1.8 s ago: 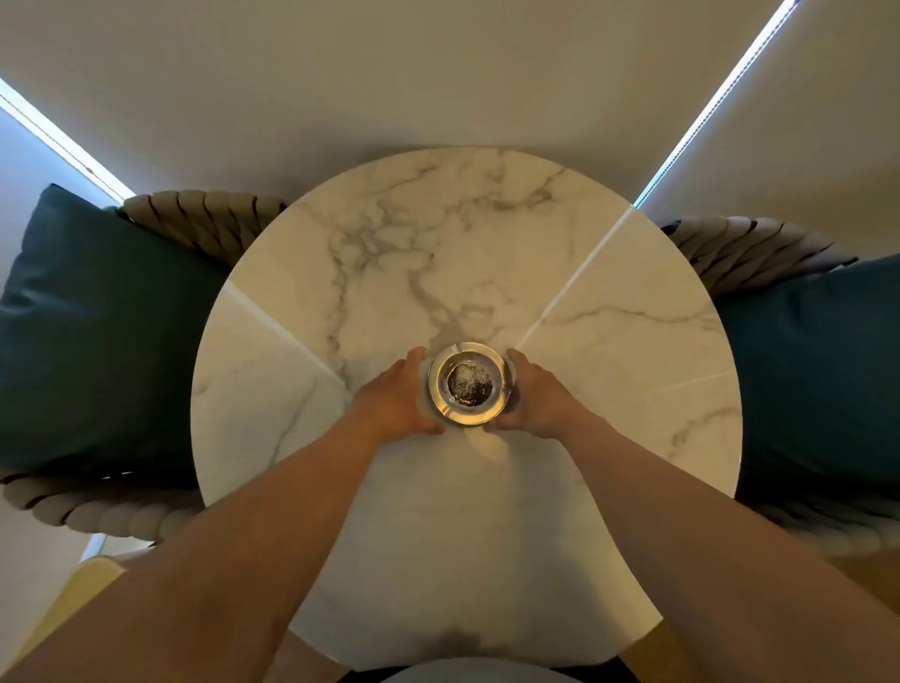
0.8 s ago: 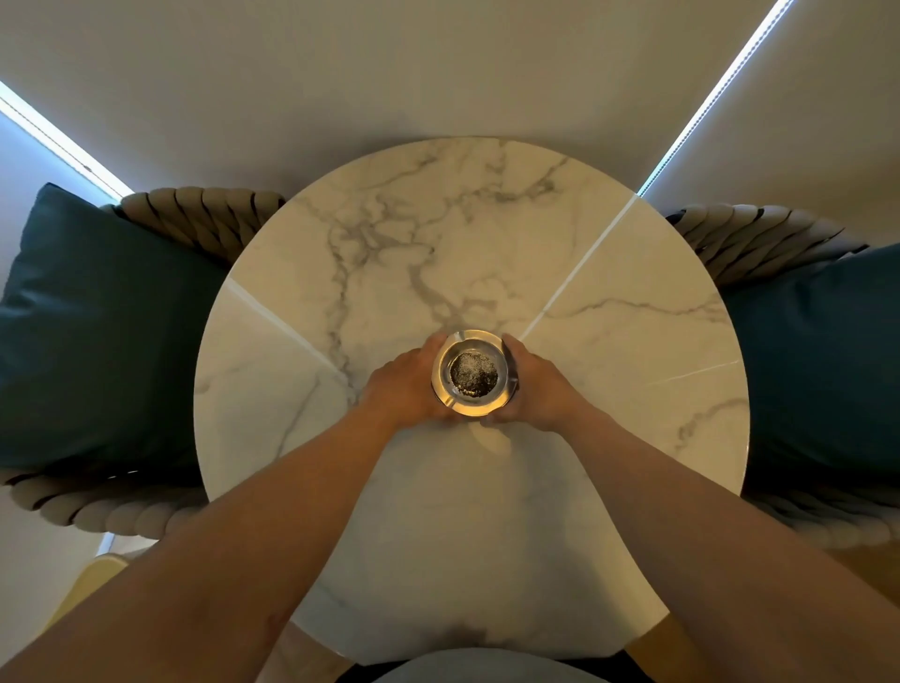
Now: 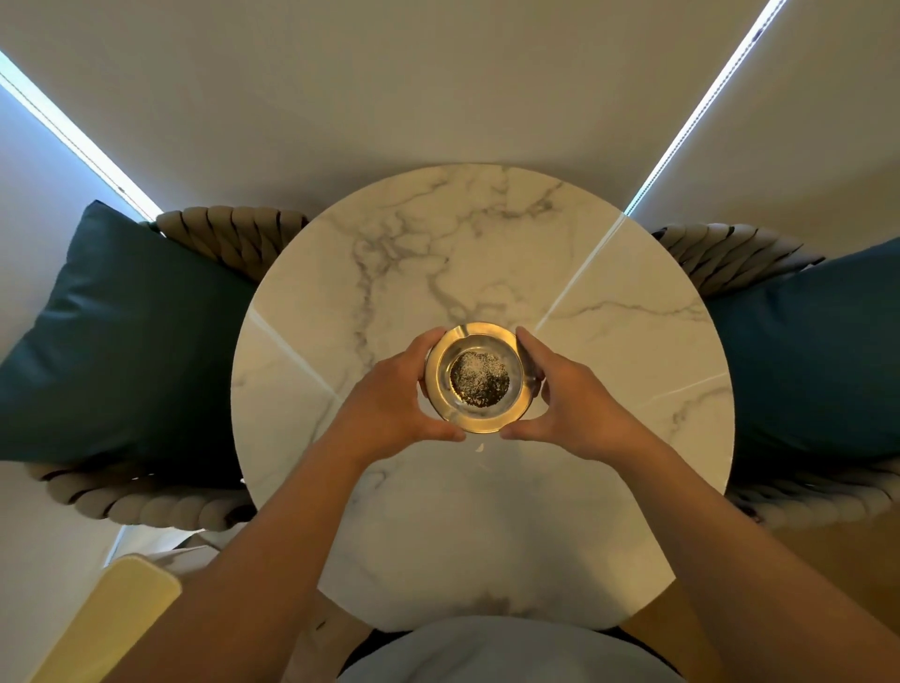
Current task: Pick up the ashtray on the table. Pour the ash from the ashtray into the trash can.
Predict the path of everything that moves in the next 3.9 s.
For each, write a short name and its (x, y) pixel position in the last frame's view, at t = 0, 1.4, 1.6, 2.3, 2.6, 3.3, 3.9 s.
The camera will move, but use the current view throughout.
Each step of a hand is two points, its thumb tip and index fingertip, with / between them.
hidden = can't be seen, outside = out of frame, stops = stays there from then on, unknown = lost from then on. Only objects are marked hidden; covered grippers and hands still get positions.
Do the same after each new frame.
round metal ashtray: (480, 377) outside outside outside outside outside outside
left hand: (464, 446)/(455, 336) outside outside outside outside outside outside
right hand: (495, 438)/(506, 333) outside outside outside outside outside outside

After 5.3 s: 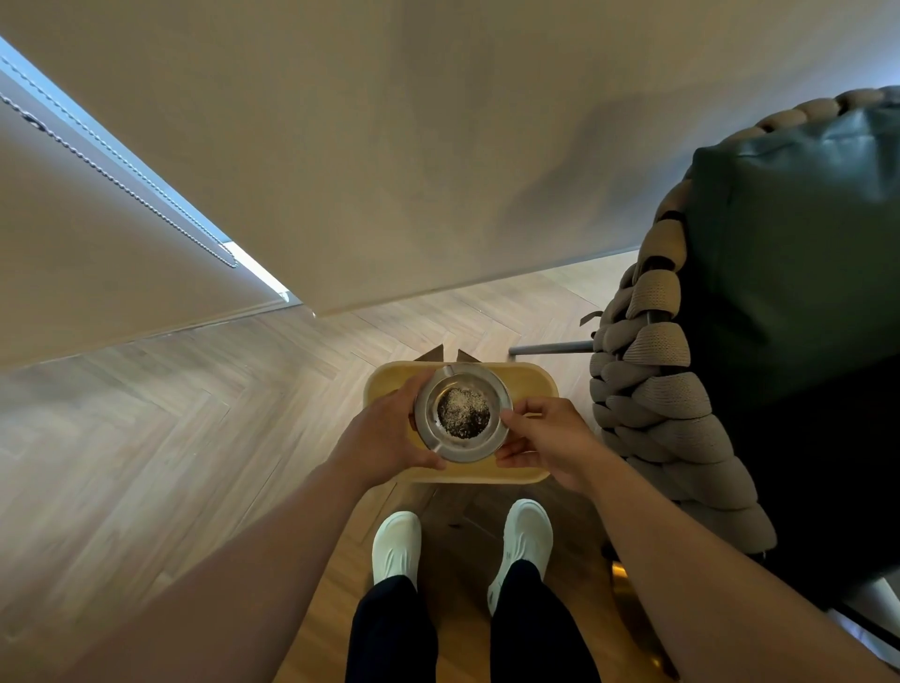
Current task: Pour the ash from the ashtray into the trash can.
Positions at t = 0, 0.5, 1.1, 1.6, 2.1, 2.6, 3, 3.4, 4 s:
round metal ashtray: (463, 411) (480, 413) (470, 417) (476, 419) (482, 405) (477, 412) (467, 422) stops
left hand: (452, 469)/(438, 369) (415, 485)/(384, 359) (412, 488)/(386, 357) (412, 488)/(384, 355) (427, 477)/(391, 357) (441, 469)/(416, 362) (462, 473)/(437, 373) (461, 482)/(438, 385) (463, 480)/(439, 385)
right hand: (498, 415)/(501, 425) (518, 421)/(519, 427) (521, 460)/(507, 446) (519, 466)/(513, 453) (516, 426)/(515, 432) (513, 427)/(510, 435) (506, 436)/(503, 441) (505, 439)/(505, 444) (467, 479)/(482, 382)

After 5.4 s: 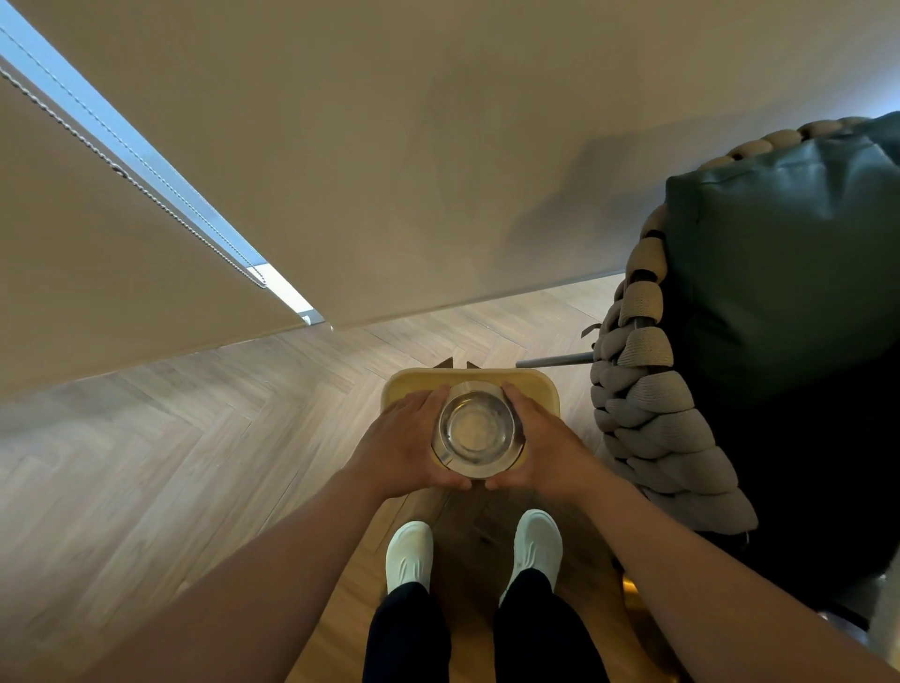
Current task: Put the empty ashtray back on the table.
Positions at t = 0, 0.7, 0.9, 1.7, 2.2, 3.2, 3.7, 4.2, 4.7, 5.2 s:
round metal ashtray: (477, 430) (472, 522) outside hidden hidden hidden outside outside outside outside
left hand: (476, 481)/(449, 384) (462, 662)/(432, 415) outside/(408, 518) unknown
right hand: (479, 485)/(501, 379) (468, 638)/(524, 410) outside/(546, 469) unknown

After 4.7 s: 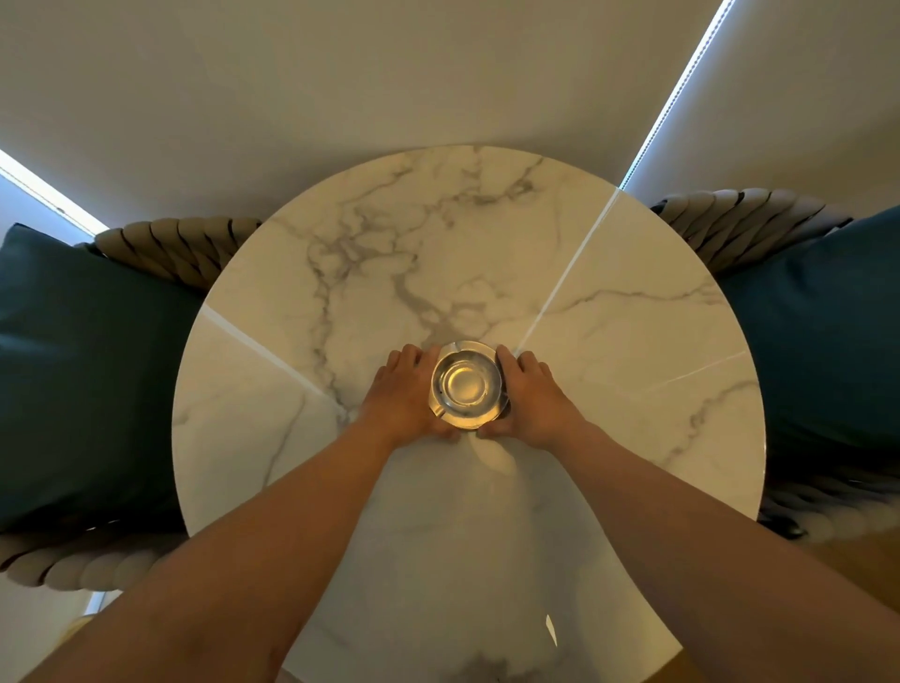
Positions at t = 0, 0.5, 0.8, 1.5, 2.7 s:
left hand: (461, 439)/(440, 354) (454, 444)/(422, 355) (451, 444)/(420, 363) (460, 444)/(424, 367) (471, 436)/(430, 357)
right hand: (477, 436)/(500, 346) (486, 429)/(501, 351) (489, 419)/(498, 348) stops

